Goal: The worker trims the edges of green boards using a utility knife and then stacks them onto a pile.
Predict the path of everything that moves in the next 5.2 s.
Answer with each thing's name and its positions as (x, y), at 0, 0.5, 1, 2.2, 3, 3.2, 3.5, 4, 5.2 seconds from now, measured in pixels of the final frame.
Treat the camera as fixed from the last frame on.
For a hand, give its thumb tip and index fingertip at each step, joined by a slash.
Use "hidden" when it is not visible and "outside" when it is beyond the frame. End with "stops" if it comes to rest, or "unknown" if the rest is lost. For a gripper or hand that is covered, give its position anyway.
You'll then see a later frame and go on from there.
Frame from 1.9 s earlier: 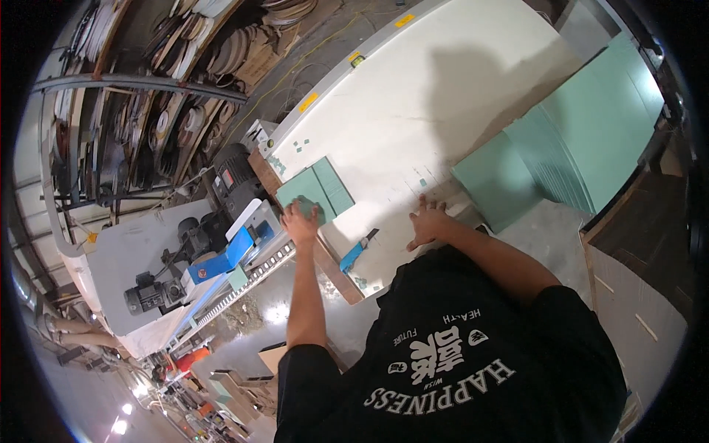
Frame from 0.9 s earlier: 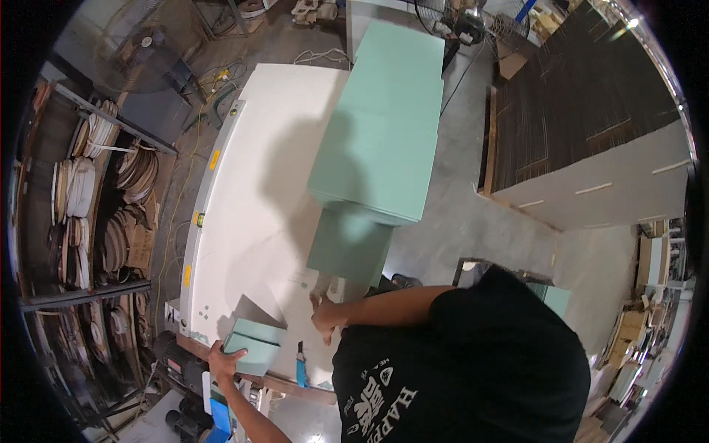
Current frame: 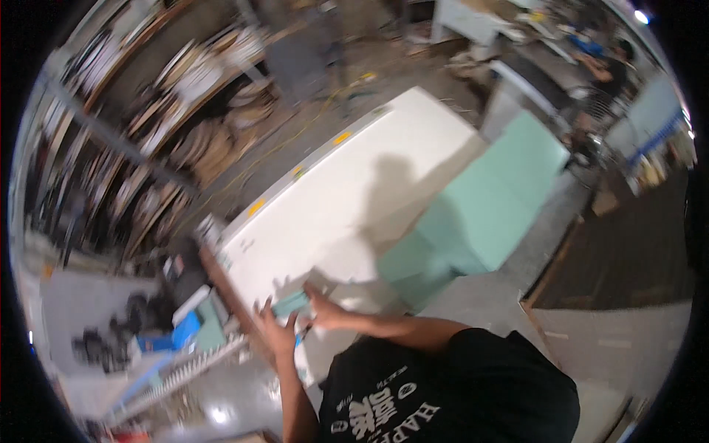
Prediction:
small bunch of green boards: (290, 305) (289, 307) (307, 311) (409, 278) (424, 270) (428, 269) (428, 265) (427, 257) (427, 257)
single square green board: hidden hidden hidden (216, 319) (216, 319) (216, 319) (216, 319) (216, 319) (353, 290)
left hand: (295, 318)/(267, 300) (289, 319)/(268, 310) (307, 329)/(288, 318) (398, 293)/(389, 287) (401, 258)/(383, 248) (405, 257)/(389, 252) (411, 254)/(394, 254) (384, 252)/(362, 241) (325, 310)/(339, 295)
right hand: (303, 321)/(306, 284) (311, 305)/(308, 284) (327, 305)/(326, 293) (434, 298)/(444, 295) (435, 289)/(435, 283) (436, 293)/(439, 285) (446, 287)/(445, 279) (456, 279)/(460, 273) (376, 325)/(388, 248)

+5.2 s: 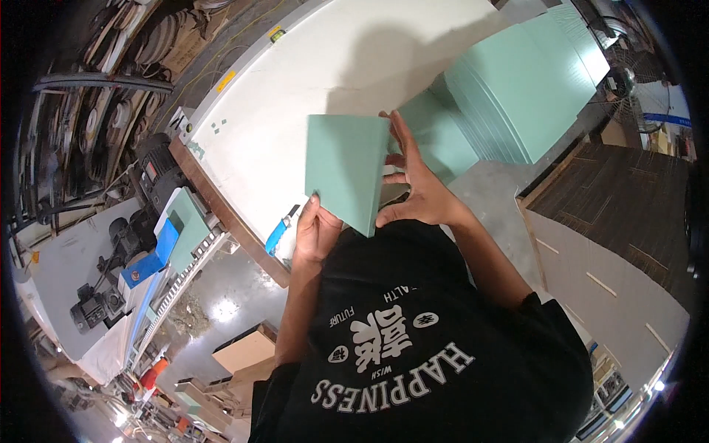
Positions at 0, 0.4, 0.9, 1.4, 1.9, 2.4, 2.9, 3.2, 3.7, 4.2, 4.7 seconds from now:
single square green board: (347, 168) (376, 168) (420, 146) (429, 142) (424, 141) (417, 139) stops
small bunch of green boards: hidden hidden hidden hidden (193, 197) (193, 197) (193, 197) (195, 190) (198, 185) (221, 175) (214, 168)
left hand: (312, 195)/(329, 175) (330, 177)/(348, 168) (382, 159)/(380, 172) (395, 153)/(378, 119) (398, 153)/(379, 121) (276, 172)/(294, 164) (210, 216)/(194, 217) (222, 211)/(200, 209) (243, 201)/(224, 199) (233, 188)/(240, 191) (224, 189)/(223, 189)
right hand: (378, 220)/(395, 116) (414, 184)/(415, 133) (447, 187)/(456, 187) (441, 182)/(448, 188) (448, 179)/(445, 185) (467, 181)/(474, 200) (439, 160)/(455, 178) (440, 150)/(455, 168) (435, 154)/(448, 170) (434, 153)/(448, 169) (428, 155)/(442, 166)

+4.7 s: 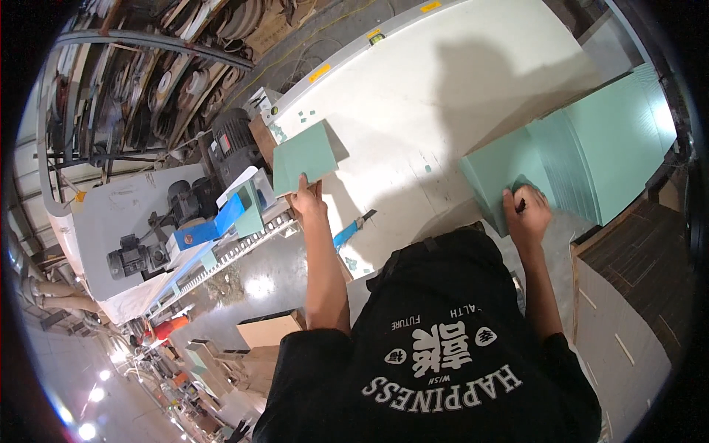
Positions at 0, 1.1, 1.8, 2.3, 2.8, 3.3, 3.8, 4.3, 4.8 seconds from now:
small bunch of green boards: (304, 158) (490, 208) (519, 183) (522, 185) (520, 183) (514, 179) (512, 174) stops
left hand: (299, 178)/(298, 177) (432, 189)/(437, 183) (494, 200)/(462, 168) (488, 155)/(479, 136) (490, 153)/(482, 140) (466, 166)/(466, 146) (465, 168)/(458, 149) (298, 157)/(285, 154) (279, 172)/(263, 168)
right hand: (508, 190)/(519, 204) (504, 229)/(502, 224) (515, 218)/(522, 224) (518, 211)/(518, 226) (521, 210)/(520, 223) (529, 209)/(522, 211) (524, 231)/(536, 252) (512, 190)/(521, 198) (504, 196)/(511, 205)

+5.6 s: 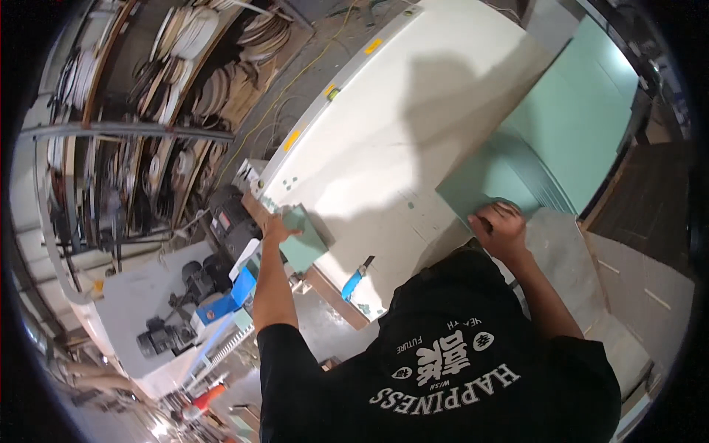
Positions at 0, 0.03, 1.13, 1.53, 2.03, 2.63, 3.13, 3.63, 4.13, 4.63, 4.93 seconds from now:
small bunch of green boards: (299, 238) (302, 238) (335, 234) (442, 221) (469, 220) (496, 196) stops
left hand: (303, 232)/(285, 207) (303, 233)/(287, 211) (319, 247)/(311, 234) (418, 247)/(406, 225) (462, 240)/(453, 226) (446, 192)/(428, 182) (472, 189)/(451, 159) (474, 187)/(464, 165) (463, 178)/(463, 164) (412, 174)/(426, 164) (396, 196)/(407, 191)
right hand: (477, 216)/(485, 219) (477, 216)/(485, 219) (468, 228)/(480, 229) (467, 220)/(468, 190) (486, 217)/(499, 186) (478, 250)/(487, 205) (482, 247)/(487, 208) (483, 240)/(486, 210) (485, 238)/(486, 211) (485, 236)/(488, 205) (461, 209)/(459, 171)

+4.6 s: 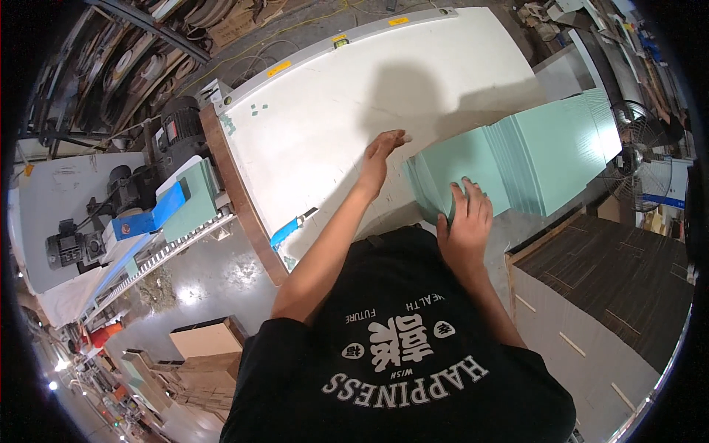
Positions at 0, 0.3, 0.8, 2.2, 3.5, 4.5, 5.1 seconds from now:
bunch of green boards with a raw edge: hidden hidden hidden (251, 160) (249, 175) (290, 183) (314, 122)
left hand: (393, 135)/(406, 134) (366, 153)/(377, 153) (290, 214)/(296, 208) (227, 186)/(199, 189) (244, 176)/(237, 153) (294, 192)/(286, 175) (284, 167)/(278, 140)
right hand: (445, 215)/(459, 185) (433, 180)/(445, 143) (434, 170)/(436, 141) (428, 173)/(431, 154) (412, 170)/(423, 157) (419, 169)/(425, 158) (411, 181)/(430, 142)

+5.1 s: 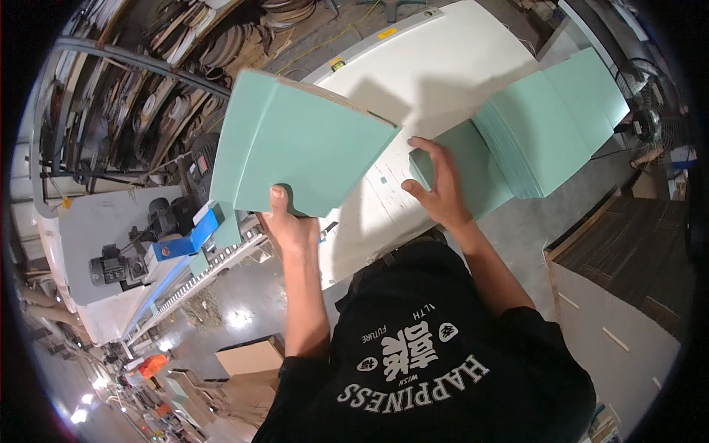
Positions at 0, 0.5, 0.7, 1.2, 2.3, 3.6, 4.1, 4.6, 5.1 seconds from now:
bunch of green boards with a raw edge: (299, 146) (367, 185) (352, 202) (343, 223) (358, 239) (430, 190) (429, 190) (418, 192) (420, 190)
left hand: (276, 189)/(275, 166) (308, 222)/(281, 192) (306, 227)/(252, 193) (344, 256)/(305, 224) (341, 249)/(342, 232) (434, 156)/(405, 141) (441, 154)/(406, 137) (426, 141)/(396, 136) (427, 138)/(392, 133)
right hand: (398, 185)/(414, 144) (395, 185)/(388, 157) (366, 206)/(367, 182) (352, 217)/(356, 196) (438, 262)/(447, 253) (449, 230)/(435, 239) (458, 220)/(437, 233) (448, 226)/(440, 239) (451, 227)/(446, 244)

